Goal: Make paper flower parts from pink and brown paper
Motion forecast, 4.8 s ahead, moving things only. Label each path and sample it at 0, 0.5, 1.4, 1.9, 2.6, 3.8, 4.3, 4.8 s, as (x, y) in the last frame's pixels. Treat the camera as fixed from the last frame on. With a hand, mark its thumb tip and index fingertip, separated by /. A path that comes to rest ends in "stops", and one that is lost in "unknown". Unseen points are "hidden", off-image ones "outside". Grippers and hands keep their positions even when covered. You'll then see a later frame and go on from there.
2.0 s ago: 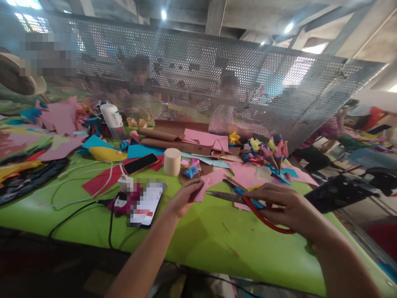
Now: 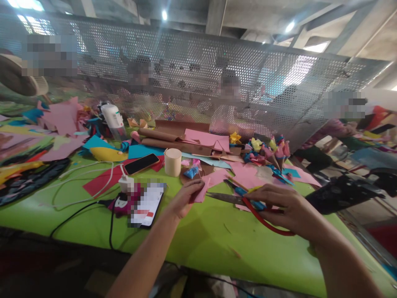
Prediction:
red-handled scissors: (247, 202) (247, 203) (247, 203) (246, 203) (245, 204) (246, 205) (259, 194) (261, 181)
left hand: (205, 184)/(205, 184) (205, 183)/(205, 184) (205, 183)/(204, 184) (204, 183)/(204, 183) (205, 182)/(204, 185) (205, 182)/(205, 183) (202, 179)/(200, 178) (204, 180)/(201, 177)
right hand: (258, 206)/(244, 198) (258, 206)/(243, 198) (258, 206)/(243, 198) (257, 206)/(243, 199) (255, 208)/(241, 201) (255, 209)/(242, 201) (266, 201)/(255, 189) (262, 184)/(258, 176)

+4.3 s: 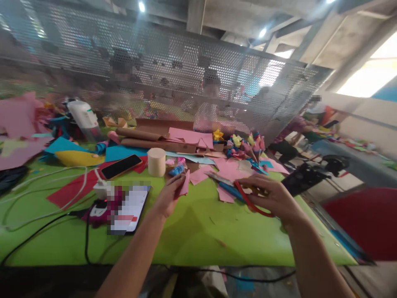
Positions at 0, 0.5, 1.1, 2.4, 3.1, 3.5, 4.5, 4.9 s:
red-handled scissors: (239, 187) (242, 175) (245, 179) stops
small folded pink paper: (185, 184) (189, 182) (195, 183) (199, 192) (199, 193) (195, 196) (196, 194) (197, 193)
left hand: (187, 178)/(186, 177) (189, 178)/(186, 175) (195, 184)/(195, 177) (198, 184)/(197, 183) (200, 186)/(198, 187) stops
right hand: (246, 192)/(236, 183) (244, 177)/(239, 170) (206, 181)/(204, 179) (204, 190)/(204, 193) (204, 191)/(204, 196) (200, 192)/(201, 195) stops

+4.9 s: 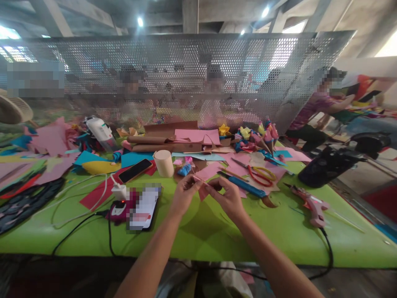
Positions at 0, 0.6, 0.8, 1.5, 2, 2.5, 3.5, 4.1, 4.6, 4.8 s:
small folded pink paper: (203, 190) (204, 186) (208, 182) (213, 183) (213, 183) (210, 185) (201, 187) (211, 192) (205, 188) (203, 188)
left hand: (204, 181)/(202, 185) (210, 187)/(208, 186) (210, 186)/(210, 184) (210, 186)/(210, 193) (207, 185)/(209, 185) (206, 184)/(206, 185) (192, 174)/(197, 179) (206, 183)/(208, 182) (207, 187)/(207, 185) (206, 185)/(203, 183)
right hand: (206, 188)/(207, 190) (209, 184)/(210, 185) (210, 181)/(211, 183) (214, 180)/(215, 180) (220, 177)/(221, 178) (212, 183)/(215, 182) (205, 189)/(207, 190) (215, 185)/(212, 185) (210, 184)/(212, 186) (209, 183)/(211, 185)

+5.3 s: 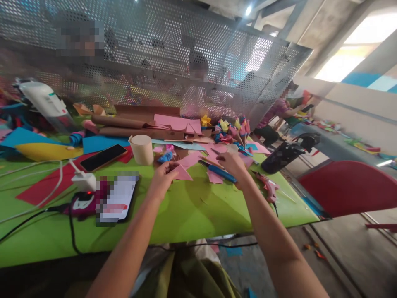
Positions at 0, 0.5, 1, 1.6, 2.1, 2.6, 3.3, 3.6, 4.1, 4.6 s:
small folded pink paper: (183, 173) (184, 173) (184, 173) (190, 175) (191, 176) (191, 178) (192, 167) (189, 169) (188, 177) (189, 177)
yellow pencil: (213, 163) (215, 166) (190, 162) (189, 166) (187, 169) (183, 169) (181, 177) (175, 187) (167, 175) (171, 172)
left hand: (181, 171)/(180, 167) (181, 174)/(179, 162) (181, 174)/(179, 163) (189, 174)/(184, 163) (193, 175)/(190, 173) (191, 175)/(189, 173) (189, 169)/(193, 172) (189, 171)/(189, 173) (186, 173)/(186, 170) (191, 174)/(191, 174)
right hand: (217, 162)/(214, 161) (223, 165)/(220, 162) (209, 170)/(207, 165) (192, 178)/(196, 180) (192, 177)/(196, 180) (192, 177)/(196, 181) (202, 177)/(198, 176) (193, 183)/(191, 176) (195, 178)/(188, 176) (197, 177)/(189, 175)

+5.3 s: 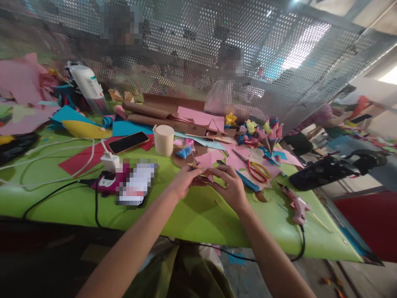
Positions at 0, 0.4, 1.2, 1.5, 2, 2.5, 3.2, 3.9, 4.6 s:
left hand: (208, 170)/(205, 168) (209, 170)/(207, 171) (212, 172)/(209, 170) (215, 175)/(209, 172) (210, 171)/(205, 169) (210, 168)/(206, 168) (214, 173)/(209, 171) (210, 169)/(204, 168) (202, 164)/(205, 170)
right hand: (210, 180)/(207, 169) (211, 179)/(209, 172) (216, 174)/(218, 174) (215, 174)/(215, 176) (212, 175)/(211, 174) (210, 174)/(210, 176) (212, 173)/(210, 181) (211, 174)/(208, 175) (210, 175)/(207, 173)

